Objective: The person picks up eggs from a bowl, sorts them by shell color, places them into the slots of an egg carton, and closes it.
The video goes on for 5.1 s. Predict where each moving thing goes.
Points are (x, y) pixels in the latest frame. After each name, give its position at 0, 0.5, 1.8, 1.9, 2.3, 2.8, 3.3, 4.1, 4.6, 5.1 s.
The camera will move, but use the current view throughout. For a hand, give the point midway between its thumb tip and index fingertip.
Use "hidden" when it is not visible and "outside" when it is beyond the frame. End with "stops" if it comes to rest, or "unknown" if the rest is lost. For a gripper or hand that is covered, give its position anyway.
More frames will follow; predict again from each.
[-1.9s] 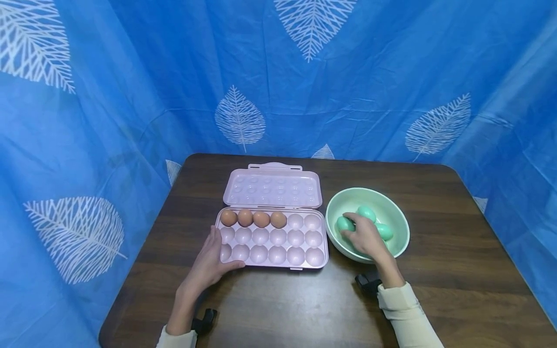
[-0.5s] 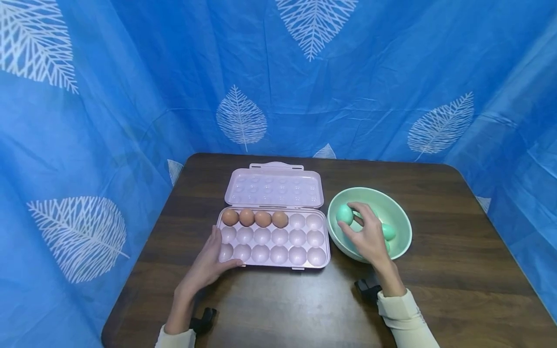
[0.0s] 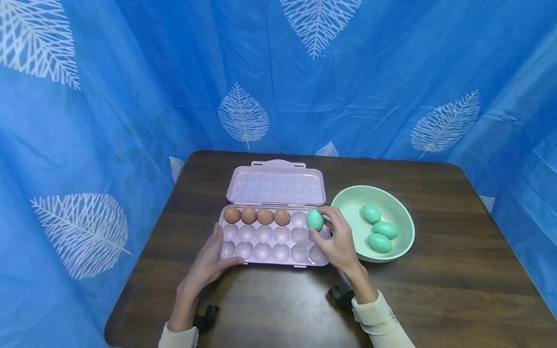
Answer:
green egg: (315, 220) (266, 227) (229, 232) stops
right hand: (315, 222) (263, 226) (227, 233) (227, 233) (226, 233) (247, 227) (276, 218) (328, 216) (368, 205) (372, 204)

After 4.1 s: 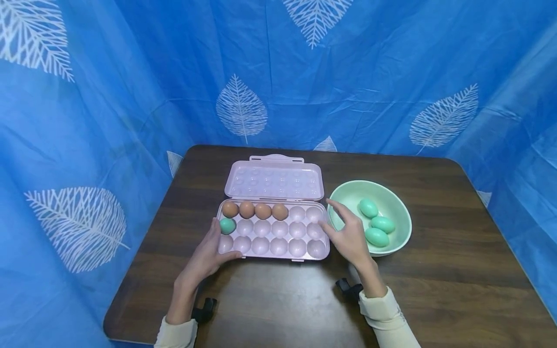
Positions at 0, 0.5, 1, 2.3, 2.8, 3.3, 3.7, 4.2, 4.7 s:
green egg: (368, 208) (368, 208) (368, 208) (360, 214) (362, 203) (362, 200) (346, 199) (307, 206) (262, 222)
right hand: (326, 211) (366, 200) (369, 199) (362, 208) (364, 200) (365, 197) (348, 197) (309, 207) (261, 222)

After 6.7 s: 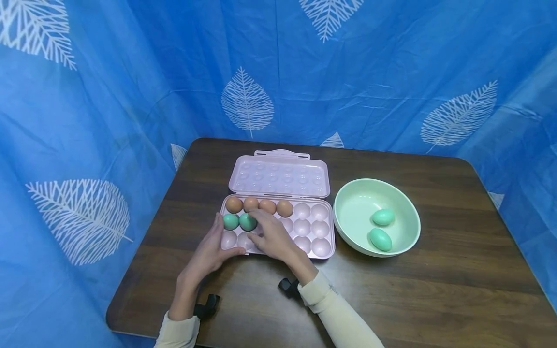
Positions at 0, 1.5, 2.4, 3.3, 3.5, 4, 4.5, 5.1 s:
green egg: (383, 217) (383, 217) (383, 217) (372, 215) (372, 216) (372, 218) (373, 206) (363, 203)
right hand: (248, 224) (363, 211) (377, 204) (376, 209) (376, 210) (375, 212) (378, 199) (371, 199)

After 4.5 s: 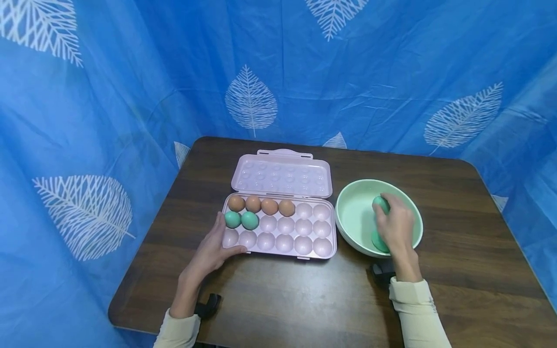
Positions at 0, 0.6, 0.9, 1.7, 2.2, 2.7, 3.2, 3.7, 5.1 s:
green egg: (380, 206) (371, 203) (349, 204) (278, 219) (267, 220) stops
right hand: (381, 199) (375, 199) (353, 203) (277, 216) (265, 215) (264, 218) (268, 216) (286, 215) (374, 227)

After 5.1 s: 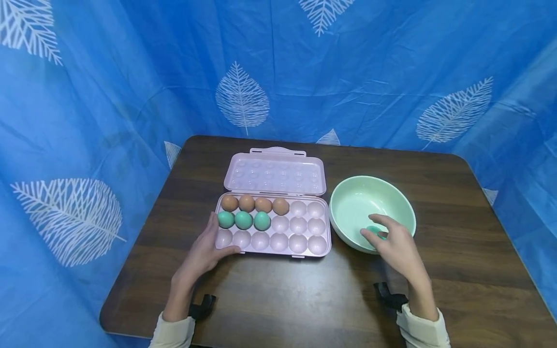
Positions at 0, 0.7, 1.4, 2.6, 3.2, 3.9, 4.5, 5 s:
green egg: (374, 235) (375, 231) (356, 224) (349, 208) (306, 211) (280, 222) stops
right hand: (367, 224) (374, 225) (358, 221) (352, 208) (306, 213) (281, 223) (280, 223) (303, 166)

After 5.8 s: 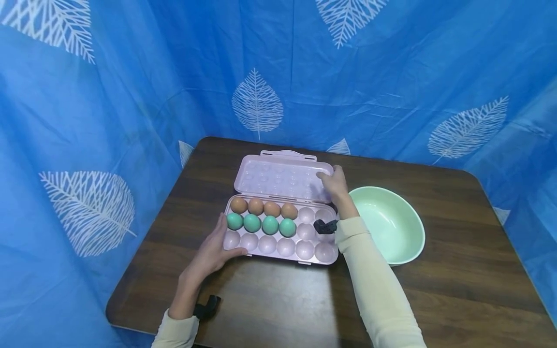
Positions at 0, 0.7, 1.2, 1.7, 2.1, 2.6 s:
pink egg carton lid: (285, 177) (283, 178) (279, 205) (277, 220) (278, 224) (278, 225)
left hand: (238, 231) (238, 231) (236, 227) (233, 228) (248, 241) (249, 241)
right hand: (330, 168) (339, 168) (328, 209) (311, 239) (299, 250) (299, 250)

